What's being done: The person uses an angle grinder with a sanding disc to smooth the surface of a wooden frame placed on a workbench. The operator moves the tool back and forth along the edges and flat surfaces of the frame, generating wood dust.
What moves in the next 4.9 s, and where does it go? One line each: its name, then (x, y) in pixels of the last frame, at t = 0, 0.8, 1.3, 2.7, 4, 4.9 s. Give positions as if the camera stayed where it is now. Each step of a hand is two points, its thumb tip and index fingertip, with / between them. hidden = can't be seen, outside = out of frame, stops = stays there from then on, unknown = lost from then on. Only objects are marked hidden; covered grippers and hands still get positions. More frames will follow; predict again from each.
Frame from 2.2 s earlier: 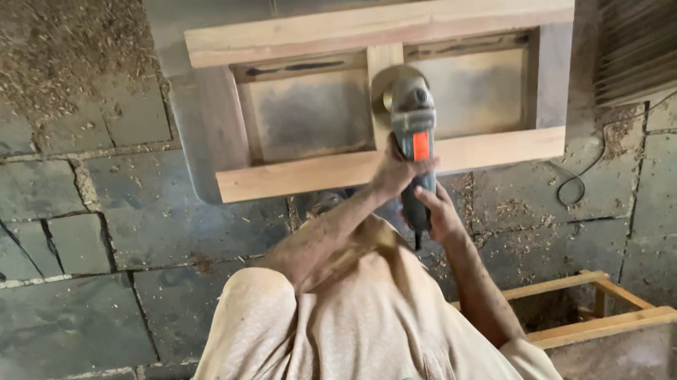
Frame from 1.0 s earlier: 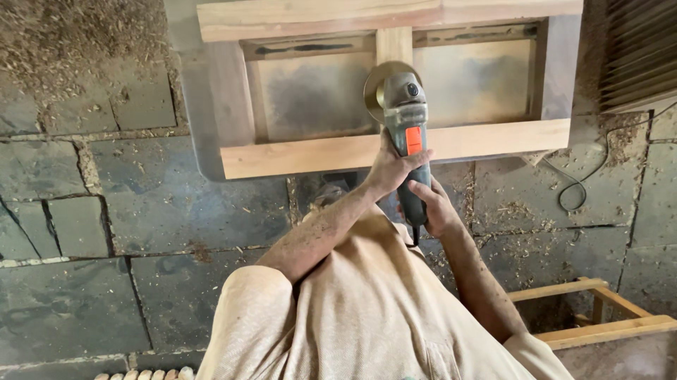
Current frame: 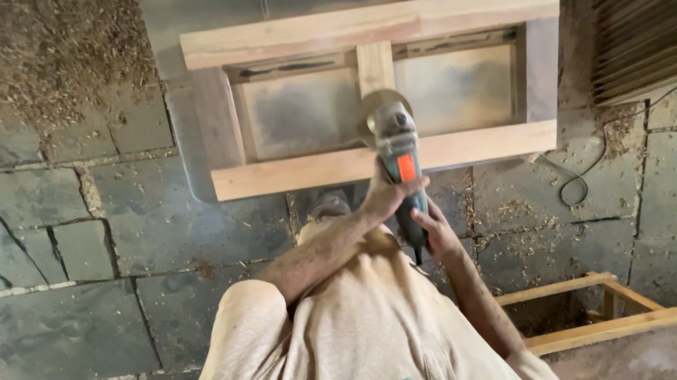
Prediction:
angle grinder with orange switch: (401, 166) (408, 128) (404, 155) (415, 89) (426, 197) (377, 88)
left hand: (424, 181)/(400, 155) (429, 141)/(406, 117) (426, 170)/(403, 145) (438, 99)/(423, 80) (449, 225)/(421, 179) (397, 97)/(370, 76)
right hand: (415, 211)/(406, 196) (419, 174)/(409, 173) (418, 199)/(408, 191) (422, 134)/(410, 136) (434, 245)/(425, 231) (394, 135)/(381, 140)

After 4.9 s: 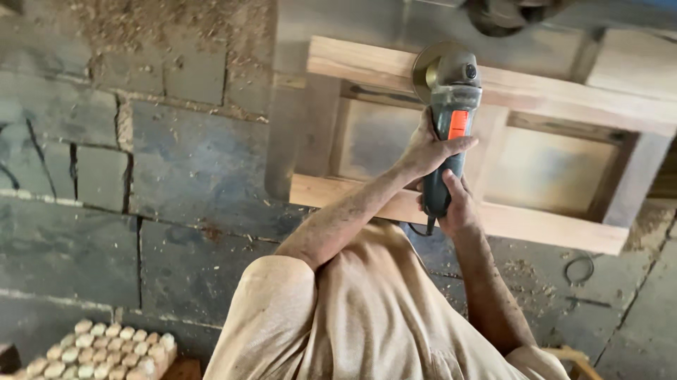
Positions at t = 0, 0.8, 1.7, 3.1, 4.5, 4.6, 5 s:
angle grinder with orange switch: (451, 123) (330, 117) (341, 206) (362, 120) (327, 157) (320, 135) (333, 83)
left hand: (471, 140)/(445, 109) (349, 122)/(327, 102) (360, 218)/(330, 196) (380, 128)/(352, 112) (342, 164)/(318, 147) (335, 139)/(312, 124) (351, 89)/(324, 70)
right hand: (450, 171)/(433, 170) (349, 161)/(347, 153) (375, 245)/(369, 221) (391, 163)/(383, 159) (360, 201)/(356, 184) (353, 178)/(349, 164) (358, 133)/(354, 129)

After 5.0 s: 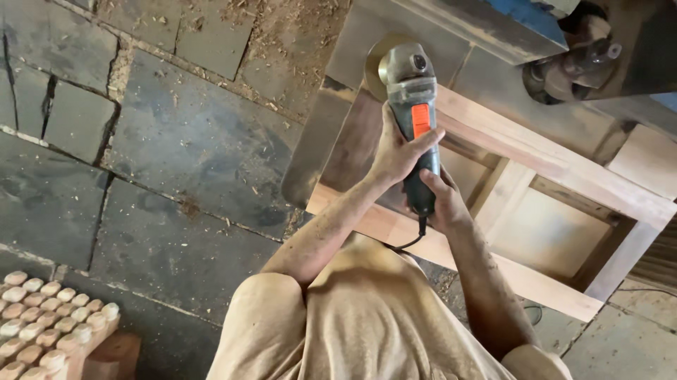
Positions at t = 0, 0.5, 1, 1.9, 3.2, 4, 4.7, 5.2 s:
angle grinder with orange switch: (415, 118) (455, 153) (511, 173) (414, 146) (518, 181) (574, 220) (497, 167) (448, 135)
left hand: (438, 131)/(409, 103) (479, 166)/(451, 133) (527, 191)/(504, 163) (413, 168)/(389, 140) (540, 198)/(519, 173) (593, 242)/(570, 215) (518, 189)/(495, 166) (469, 154)/(445, 135)
right hand: (426, 171)/(414, 164) (456, 201)/(443, 191) (499, 221)/(487, 209) (417, 204)/(413, 184) (501, 222)/(489, 208) (550, 251)/(538, 241) (479, 207)/(466, 199) (439, 181)/(427, 175)

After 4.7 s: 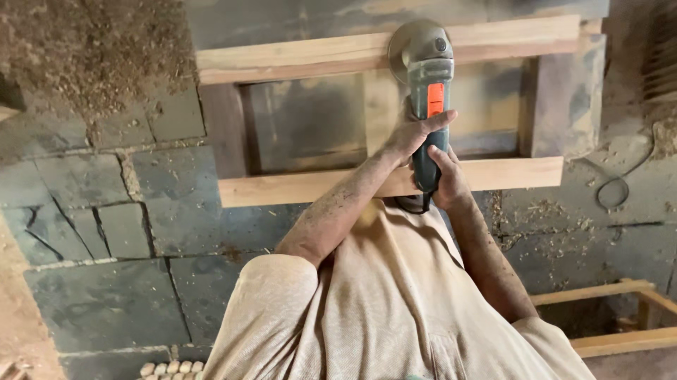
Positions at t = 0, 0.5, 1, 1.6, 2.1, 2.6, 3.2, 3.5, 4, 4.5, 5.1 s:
angle grinder with orange switch: (429, 100) (363, 101) (261, 121) (372, 113) (459, 112) (533, 101) (425, 78) (380, 79) (318, 85) (267, 96) (283, 108)
left hand: (452, 112)/(433, 97) (382, 111)/(366, 101) (275, 123)/(270, 115) (393, 124)/(371, 106) (486, 128)/(459, 105) (559, 116)/(525, 91) (448, 85)/(427, 72) (396, 84)/(377, 73) (329, 87)/(318, 79) (279, 97)/(272, 89) (295, 108)/(283, 96)
right hand: (434, 147)/(423, 144) (381, 146)/(374, 145) (286, 157)/(287, 151) (391, 161)/(384, 151) (465, 162)/(454, 155) (524, 147)/(498, 149) (438, 123)/(424, 131) (400, 121)/(389, 131) (343, 121)/(339, 134) (294, 129)/(296, 135) (313, 139)/(315, 138)

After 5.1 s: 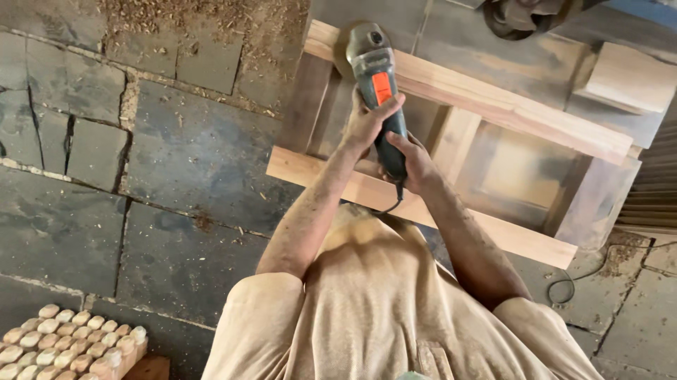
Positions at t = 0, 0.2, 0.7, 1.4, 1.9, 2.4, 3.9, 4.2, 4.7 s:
angle grinder with orange switch: (377, 92) (405, 100) (429, 108) (466, 122) (498, 130) (518, 140) (455, 108) (378, 77) (382, 96)
left hand: (398, 98)/(377, 81) (425, 106)/(401, 88) (453, 118)/(424, 96) (490, 135)/(459, 109) (523, 146)/(493, 117) (543, 157)/(517, 129) (477, 119)/(445, 98) (397, 81)/(372, 67) (402, 104)/(379, 84)
right hand: (391, 133)/(385, 133) (417, 142)/(409, 144) (442, 153)/(431, 155) (473, 167)/(462, 164) (500, 175)/(486, 172) (515, 184)/(502, 182) (454, 149)/(435, 156) (386, 120)/(380, 122) (391, 141)/(387, 139)

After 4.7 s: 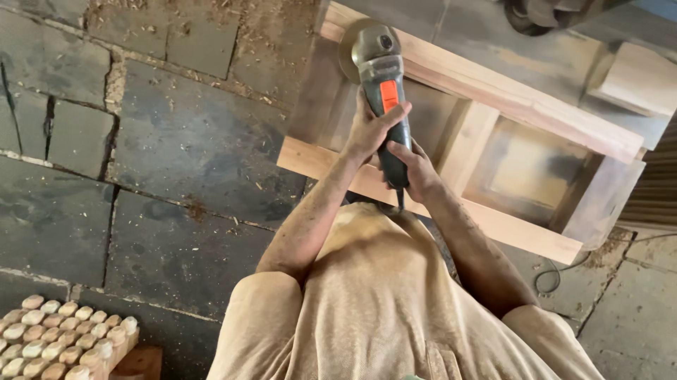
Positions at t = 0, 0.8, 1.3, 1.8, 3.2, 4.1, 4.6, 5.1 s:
angle grinder with orange switch: (384, 97) (444, 131) (491, 151) (509, 165) (536, 158) (477, 125) (566, 174) (592, 186)
left hand: (405, 106)/(382, 85) (467, 143)/(440, 116) (515, 167)/(487, 138) (535, 183)/(507, 155) (557, 174)/(532, 143) (490, 139)/(475, 121) (583, 191)/(566, 161) (613, 204)/(593, 169)
right hand: (392, 143)/(388, 140) (447, 177)/(438, 173) (488, 197)/(476, 193) (503, 210)/(491, 200) (520, 193)/(502, 190) (470, 168)/(459, 163) (547, 207)/(529, 203) (568, 215)/(544, 209)

